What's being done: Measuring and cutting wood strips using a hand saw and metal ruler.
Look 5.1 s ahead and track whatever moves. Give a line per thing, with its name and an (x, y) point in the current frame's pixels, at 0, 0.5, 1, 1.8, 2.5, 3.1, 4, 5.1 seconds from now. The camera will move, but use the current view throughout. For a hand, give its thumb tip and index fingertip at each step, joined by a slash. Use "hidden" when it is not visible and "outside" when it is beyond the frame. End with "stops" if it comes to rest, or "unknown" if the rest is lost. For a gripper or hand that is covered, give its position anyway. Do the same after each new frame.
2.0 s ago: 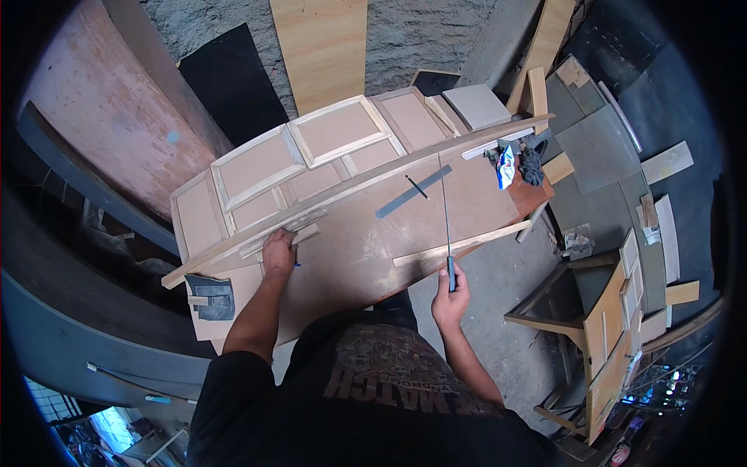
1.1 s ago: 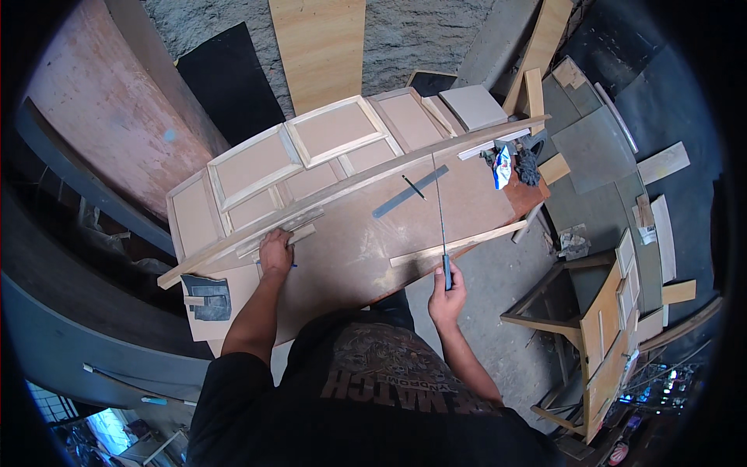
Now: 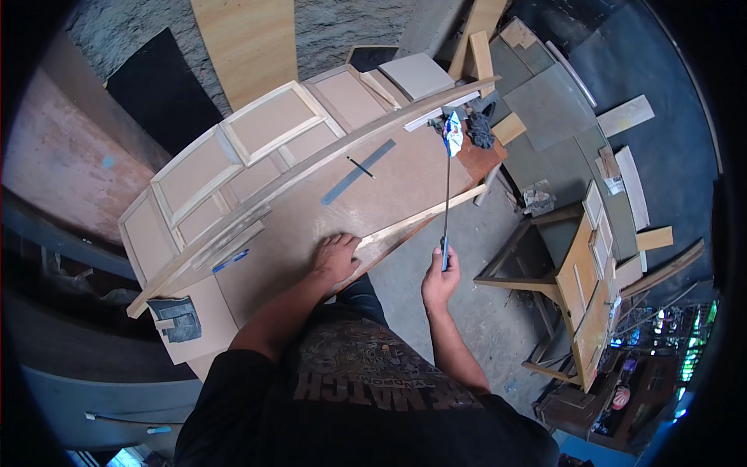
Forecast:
narrow hand saw with grey handle: (447, 210) (445, 227) (392, 221) (394, 200) (390, 167) (388, 162) (388, 183) (388, 183)
metal ruler: (357, 172) (357, 172) (357, 172) (357, 172) (357, 172) (356, 171) (347, 189) (325, 264)
dark pencil: (360, 167) (360, 167) (360, 167) (360, 167) (354, 166) (377, 182) (410, 232) (355, 261)
pale thin wood strip: (421, 215) (405, 219) (359, 241) (360, 238) (363, 242) (368, 237) stops
left hand: (356, 258)/(355, 242) (327, 258)/(330, 244) (285, 294)/(282, 278) (285, 290)/(281, 275) (285, 296)/(284, 285) (332, 210)/(320, 192) (322, 229)/(315, 224) (299, 284)/(278, 258)
right hand: (436, 250)/(437, 247) (432, 266)/(431, 264) (371, 257)/(395, 237) (380, 233)/(392, 211) (359, 183)/(361, 169) (379, 200)/(378, 193) (409, 248)/(410, 236) (366, 263)/(357, 252)

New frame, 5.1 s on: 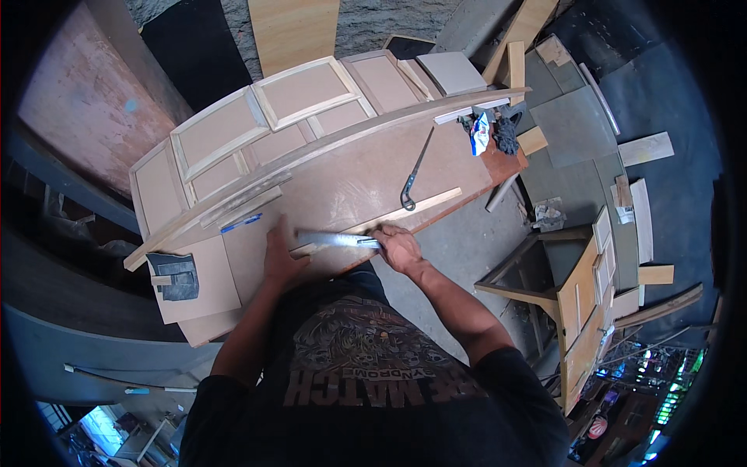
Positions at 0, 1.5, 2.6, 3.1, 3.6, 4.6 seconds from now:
narrow hand saw with grey handle: (416, 169) (416, 169) (416, 169) (416, 169) (429, 162) (367, 171)
metal ruler: (338, 239) (320, 255) (316, 254) (312, 254) (308, 260) (340, 239)
dark pencil: (370, 241) (363, 246) (408, 213) (387, 233) (429, 191) (344, 251)
pale thin wood strip: (378, 222) (363, 236) (353, 234) (350, 235) (346, 240) (380, 221)
left hand: (309, 256)/(291, 227) (272, 283)/(273, 271) (269, 285)/(268, 273) (265, 284)/(264, 271) (264, 288)/(264, 278) (298, 265)/(299, 252)
right hand: (379, 245)/(373, 232) (361, 255)/(365, 233) (400, 212)/(420, 205) (382, 235)/(399, 219) (423, 195)/(436, 186) (345, 255)/(341, 233)

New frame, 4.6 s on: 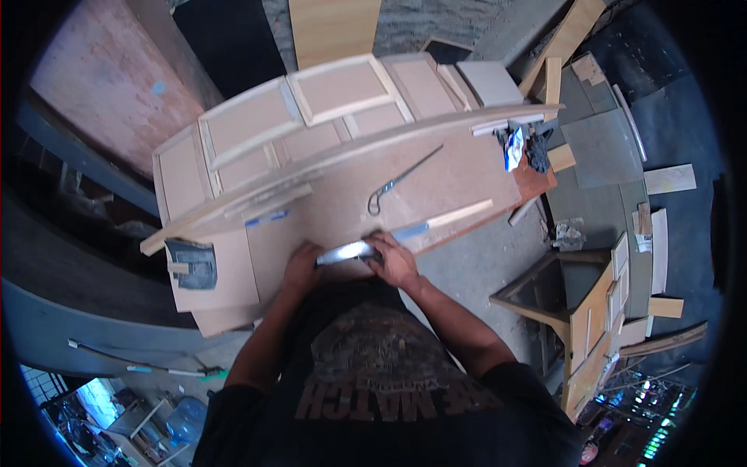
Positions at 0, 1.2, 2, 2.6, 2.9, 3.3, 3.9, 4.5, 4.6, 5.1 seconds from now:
metal ruler: (369, 246) (376, 243) (375, 244) (376, 243) (371, 243) (343, 249) stops
dark pencil: (370, 257) (376, 249) (376, 249) (435, 220) (426, 231) (397, 239) stops
pale thin wood strip: (409, 230) (413, 229) (412, 229) (414, 229) (406, 231) (384, 236) stops
left hand: (322, 266)/(323, 253) (329, 267)/(325, 253) (327, 267)/(324, 253) (325, 267)/(323, 254) (314, 268)/(312, 257) (286, 270)/(285, 260) stops
right hand: (371, 261)/(369, 239) (391, 246)/(381, 234) (390, 249)/(379, 235) (422, 226)/(433, 210) (425, 237)/(430, 220) (398, 245)/(400, 229) (402, 244)/(399, 229) stops

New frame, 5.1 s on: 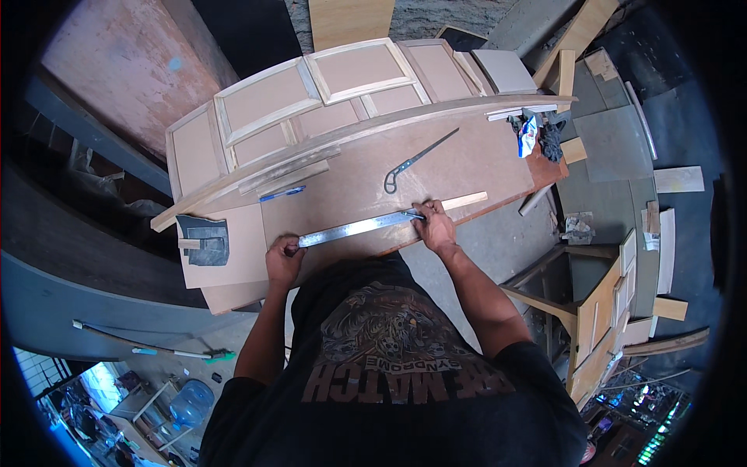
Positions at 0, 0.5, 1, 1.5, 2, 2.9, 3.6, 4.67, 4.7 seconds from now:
dark pencil: (414, 215) (419, 216) (427, 210) (426, 208) (433, 208) (434, 211) (435, 212) (419, 214) (418, 214)

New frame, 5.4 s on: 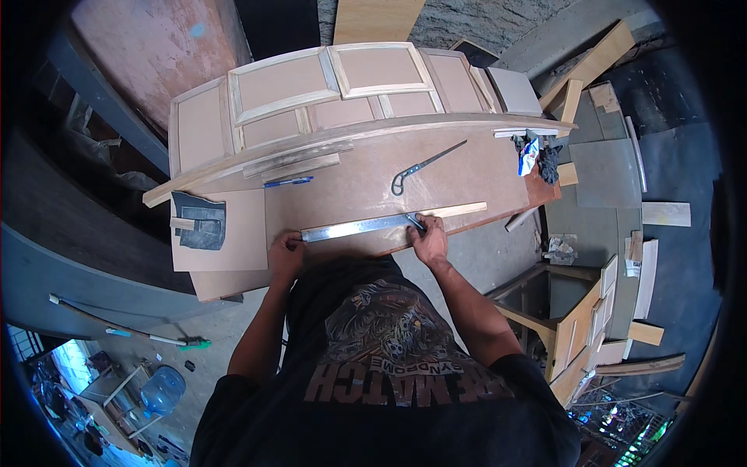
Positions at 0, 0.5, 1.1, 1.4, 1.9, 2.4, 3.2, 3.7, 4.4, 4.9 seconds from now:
dark pencil: (416, 223) (414, 227) (426, 222) (426, 223) (424, 224) (435, 217) (430, 214) (430, 215) (426, 216) (426, 221)
left hand: (304, 243)/(299, 237) (303, 244)/(298, 238) (315, 235)/(311, 228) (316, 237)/(312, 230) (318, 236)/(315, 230) (317, 236)/(314, 230) (316, 237)/(313, 231) stops
right hand: (412, 230)/(419, 217) (408, 232)/(416, 220) (419, 227)/(428, 216) (417, 228)/(429, 216) (414, 228)/(425, 216) (424, 223)/(436, 214) (420, 222)/(425, 208) stops

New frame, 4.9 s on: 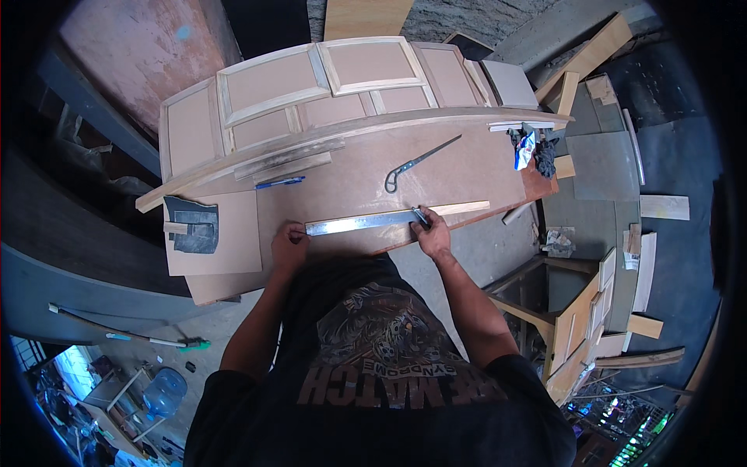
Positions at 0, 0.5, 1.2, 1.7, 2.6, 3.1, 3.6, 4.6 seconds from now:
dark pencil: (421, 217) (422, 218) (421, 219) (421, 221) (422, 224) (434, 231) (439, 233) (450, 236)
left hand: (308, 236)/(302, 228) (309, 236)/(302, 229) (308, 236)/(304, 231) (306, 236)/(302, 231) (302, 238)/(300, 233) (296, 226)/(291, 231) (329, 210)/(318, 196) (395, 217)/(345, 189)
right hand: (414, 224)/(421, 207) (414, 226)/(420, 212) (413, 227)/(421, 211) (413, 226)/(426, 212) (413, 227)/(423, 214) (430, 223)/(428, 224) (429, 212)/(420, 211) (433, 222)/(432, 223)

